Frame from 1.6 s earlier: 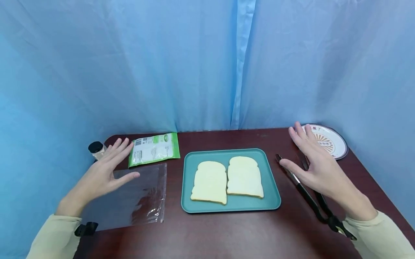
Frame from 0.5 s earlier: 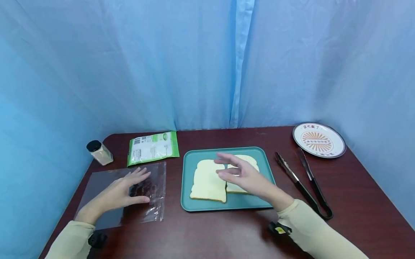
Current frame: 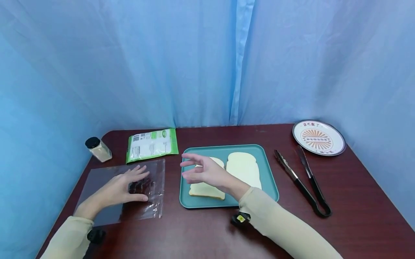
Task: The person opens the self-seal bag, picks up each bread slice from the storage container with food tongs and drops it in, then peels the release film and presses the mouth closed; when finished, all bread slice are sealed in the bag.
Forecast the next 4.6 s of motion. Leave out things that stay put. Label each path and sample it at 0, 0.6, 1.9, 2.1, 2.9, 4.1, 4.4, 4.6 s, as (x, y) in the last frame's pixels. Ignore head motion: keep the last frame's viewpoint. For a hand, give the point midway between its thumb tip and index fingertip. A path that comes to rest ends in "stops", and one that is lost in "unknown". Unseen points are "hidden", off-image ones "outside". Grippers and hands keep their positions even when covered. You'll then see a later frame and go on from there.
clear self-seal plastic bag: (123, 193) (123, 193) (131, 193) (132, 191) (140, 187) (137, 191) stops
left hand: (153, 184) (151, 183) (157, 181) (157, 179) (157, 176) (140, 172) stops
right hand: (187, 165) (178, 172) (172, 179) (172, 178) (176, 175) (181, 177) (177, 179) (176, 181)

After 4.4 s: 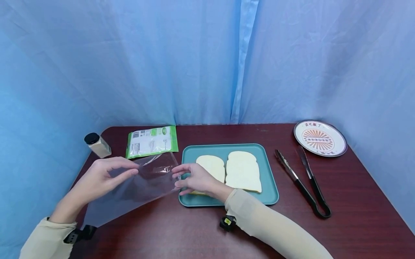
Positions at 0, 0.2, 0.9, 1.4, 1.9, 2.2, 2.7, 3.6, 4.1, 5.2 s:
left hand: (141, 171) (142, 171) (142, 173) (142, 174) (143, 173) (143, 175) (145, 177) (141, 176) (143, 179) (146, 179)
right hand: (177, 178) (175, 179) (180, 173) (181, 173) (181, 176) (179, 180) (178, 179) (203, 170) (256, 160) (321, 177)

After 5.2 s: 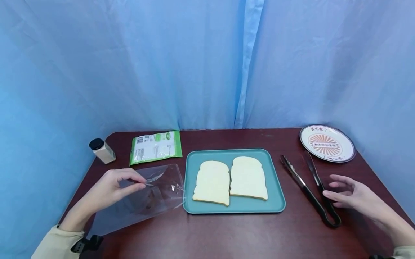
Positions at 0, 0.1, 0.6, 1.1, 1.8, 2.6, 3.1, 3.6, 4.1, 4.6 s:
metal tongs with black handles: (313, 189) (313, 189) (313, 189) (313, 189) (312, 188) (312, 188) (315, 184) (316, 188) (310, 196) (321, 208)
right hand: (329, 183) (327, 184) (328, 188) (318, 187) (317, 187) (316, 189) (320, 184) (325, 192) (318, 200) (328, 211)

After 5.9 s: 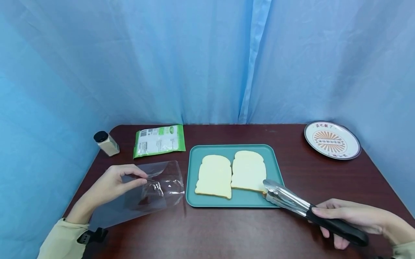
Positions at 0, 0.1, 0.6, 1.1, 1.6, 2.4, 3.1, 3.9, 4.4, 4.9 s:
clear self-seal plastic bag: (137, 193) (137, 193) (136, 194) (137, 192) (137, 193) (137, 193) (137, 193) (136, 191) (140, 183) (145, 187)
metal tongs with black handles: (310, 211) (308, 209) (299, 205) (286, 204) (282, 202) (295, 192) (299, 190) (305, 183) (296, 184) (281, 193)
white bread slice: (249, 172) (249, 172) (249, 172) (249, 172) (250, 169) (259, 164) (263, 164) (268, 152) (254, 155) (234, 170)
right hand: (318, 215) (316, 213) (306, 209) (290, 211) (286, 207) (297, 193) (301, 189) (306, 184) (298, 187) (285, 197)

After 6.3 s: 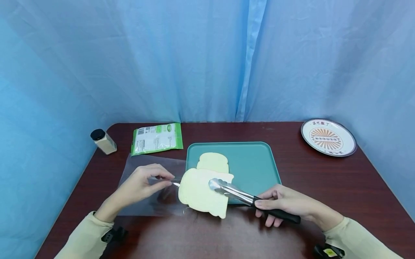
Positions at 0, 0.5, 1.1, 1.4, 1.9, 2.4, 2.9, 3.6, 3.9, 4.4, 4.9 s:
clear self-seal plastic bag: (154, 187) (154, 189) (157, 192) (158, 193) (157, 194) (162, 196) (169, 197) (174, 197) (175, 196) (176, 195) (177, 194)
metal tongs with black handles: (255, 201) (249, 201) (243, 202) (241, 202) (240, 202) (237, 203) (234, 203) (226, 202) (221, 201) (217, 200) (213, 197)
white bread slice: (204, 192) (201, 193) (196, 195) (194, 195) (194, 195) (191, 198) (188, 200) (182, 200) (180, 201) (177, 199) (174, 198)
left hand: (176, 181) (180, 185) (185, 191) (186, 190) (183, 190) (186, 190) (188, 190) (191, 191) (192, 191) stops
right hand: (259, 206) (252, 204) (247, 206) (245, 206) (245, 206) (241, 207) (237, 207) (229, 205) (227, 207) (221, 204) (218, 205)

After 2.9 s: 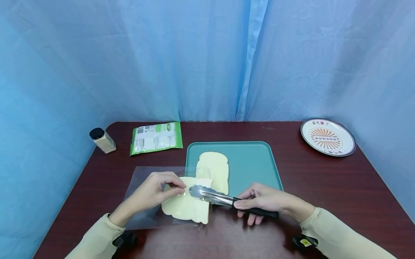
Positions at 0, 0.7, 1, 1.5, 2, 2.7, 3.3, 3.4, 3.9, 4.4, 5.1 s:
clear self-seal plastic bag: (169, 196) (175, 196) (175, 196) (176, 195) (177, 194) (172, 194) (172, 197) stops
metal tongs with black handles: (234, 203) (226, 201) (221, 201) (217, 199) (213, 197) (208, 199) (217, 197) (220, 198) (210, 197) (223, 195) (240, 193)
white bread slice: (188, 199) (182, 200) (180, 200) (177, 199) (174, 198) (169, 198) (175, 200) (177, 201) (168, 202) (173, 202) (172, 199)
left hand: (189, 190) (191, 191) (192, 191) (193, 190) (194, 190) (190, 187) (185, 184) (185, 184) (184, 183) (181, 183) (179, 182)
right hand: (237, 206) (229, 205) (227, 207) (221, 204) (218, 204) (213, 204) (223, 204) (225, 203) (216, 203) (232, 202) (247, 197)

